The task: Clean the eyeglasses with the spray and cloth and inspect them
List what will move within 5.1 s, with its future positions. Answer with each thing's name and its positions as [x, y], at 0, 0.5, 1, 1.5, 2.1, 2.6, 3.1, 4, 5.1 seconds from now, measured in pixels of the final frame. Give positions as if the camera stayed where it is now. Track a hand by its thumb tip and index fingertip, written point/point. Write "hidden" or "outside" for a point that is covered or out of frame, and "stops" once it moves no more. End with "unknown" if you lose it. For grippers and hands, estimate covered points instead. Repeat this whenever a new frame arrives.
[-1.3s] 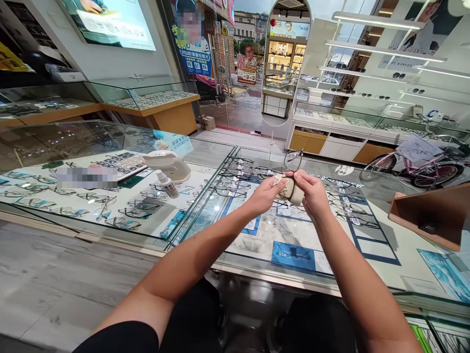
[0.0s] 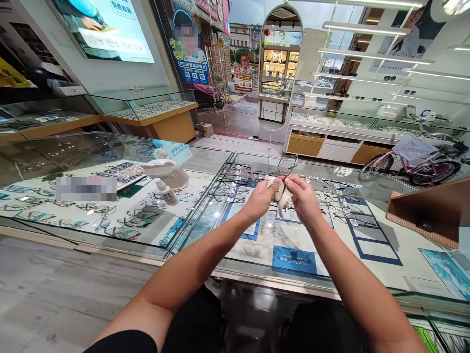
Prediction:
thin-framed eyeglasses: [285, 175] [286, 175] [302, 168] [304, 167] [296, 191] [285, 171] stops
beige cleaning cloth: [281, 193] [283, 193] [278, 184] [287, 236] stops
left hand: [284, 179]/[289, 183] [288, 184]/[290, 184] [274, 170]/[278, 178] [304, 229]/[291, 235] [290, 195]/[279, 164] [278, 177]/[264, 158] [276, 176]/[259, 158] [277, 177]/[258, 160] [278, 176]/[262, 161]
right hand: [286, 179]/[282, 183] [287, 180]/[283, 180] [307, 168]/[303, 169] [309, 166]/[304, 169] [304, 183]/[299, 193] [309, 172]/[298, 165] [287, 179]/[301, 165] [290, 179]/[304, 166] [291, 177]/[306, 164]

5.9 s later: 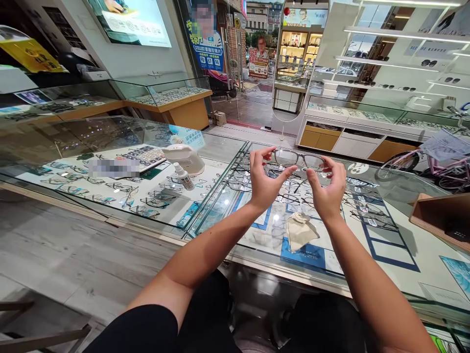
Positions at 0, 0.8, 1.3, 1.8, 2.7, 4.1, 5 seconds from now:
thin-framed eyeglasses: [300, 160] [301, 160] [303, 158] [301, 158] [340, 85] [350, 96] [337, 113]
left hand: [297, 169]/[275, 148] [297, 169]/[276, 148] [297, 168]/[279, 146] [296, 171]/[277, 144] [332, 104]/[310, 51] [335, 120]/[330, 57] [337, 130]/[341, 71]
right hand: [308, 170]/[320, 158] [309, 170]/[321, 159] [310, 171]/[331, 154] [310, 170]/[325, 152] [350, 109]/[368, 86] [370, 104]/[374, 87] [343, 121]/[338, 125]

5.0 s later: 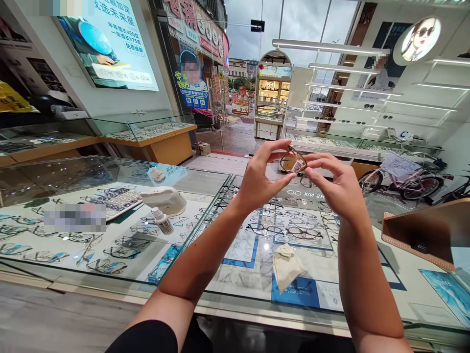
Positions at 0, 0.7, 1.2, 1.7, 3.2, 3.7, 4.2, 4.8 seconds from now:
thin-framed eyeglasses: [298, 165] [311, 154] [297, 165] [297, 167] hidden hidden hidden [276, 192]
left hand: [300, 177]/[295, 140] [287, 158]/[290, 163] [278, 151]/[295, 147] [297, 167]/[295, 176] unknown
right hand: [304, 171]/[302, 172] [314, 162]/[313, 161] [300, 169]/[299, 169] [295, 168]/[294, 171] [379, 166]/[366, 194] unknown

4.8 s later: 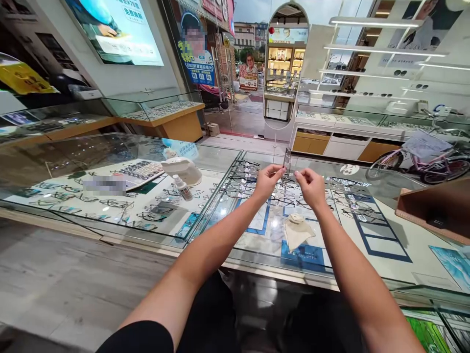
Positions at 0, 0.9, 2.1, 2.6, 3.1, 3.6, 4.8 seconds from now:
thin-framed eyeglasses: [287, 165] [293, 171] [287, 166] [285, 164] [284, 162] [293, 163] [296, 172]
left hand: [287, 172]/[286, 172] [292, 176]/[288, 176] [285, 168]/[282, 168] [285, 169]/[281, 168] [285, 168]/[284, 168] [288, 172]/[286, 175] [294, 176]/[295, 175]
right hand: [295, 174]/[299, 184] [296, 179]/[302, 172] [304, 173]/[315, 170] [303, 170]/[313, 174] [289, 178]/[290, 173] [306, 173]/[310, 154] [292, 177]/[291, 174]

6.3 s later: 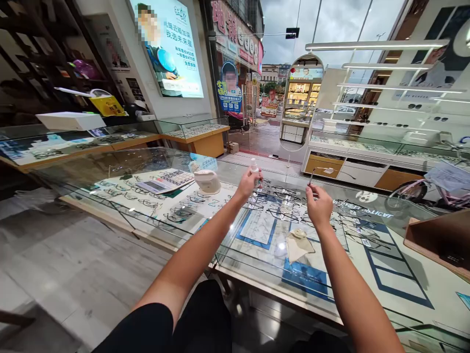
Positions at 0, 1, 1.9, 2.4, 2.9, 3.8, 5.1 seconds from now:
thin-framed eyeglasses: [309, 183] [294, 185] [307, 181] [311, 181] [310, 183] [320, 180] [323, 181]
beige cleaning cloth: [300, 244] [300, 244] [300, 244] [300, 244] [300, 244] [300, 244] [296, 215]
small white spray bottle: [254, 171] [284, 188] [285, 184] [231, 174] [230, 178] stops
left hand: [260, 176]/[259, 172] [286, 179]/[285, 193] [286, 179]/[286, 189] [235, 176]/[232, 172] [234, 181]/[230, 176] [308, 209]/[301, 218] [301, 211]/[304, 210]
right hand: [308, 188]/[306, 186] [294, 191]/[288, 193] [307, 184]/[301, 185] [309, 185]/[305, 185] [308, 185]/[304, 186] [319, 181]/[313, 182] [321, 180]/[315, 181]

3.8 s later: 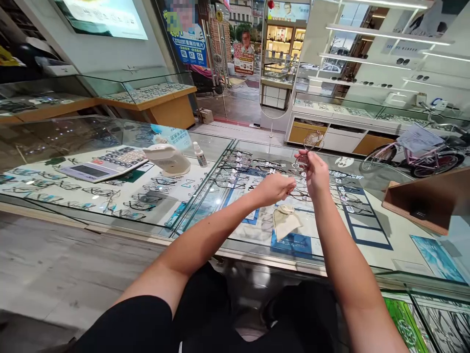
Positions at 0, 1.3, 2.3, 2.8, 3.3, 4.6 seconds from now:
thin-framed eyeglasses: [309, 150] [312, 151] [312, 151] [312, 150] [311, 151] [300, 162]
beige cleaning cloth: [286, 222] [283, 192] [279, 192] [277, 192] [272, 192] [285, 187]
left hand: [295, 184]/[288, 195] [287, 188]/[291, 186] [284, 197]/[287, 187] [275, 193]/[286, 184] [288, 183]/[281, 187] [283, 173]/[278, 177]
right hand: [308, 151]/[301, 153] [311, 151]/[303, 152] [309, 151]/[302, 152] [309, 152]/[301, 153] [309, 151]/[302, 153] [305, 169]/[295, 174]

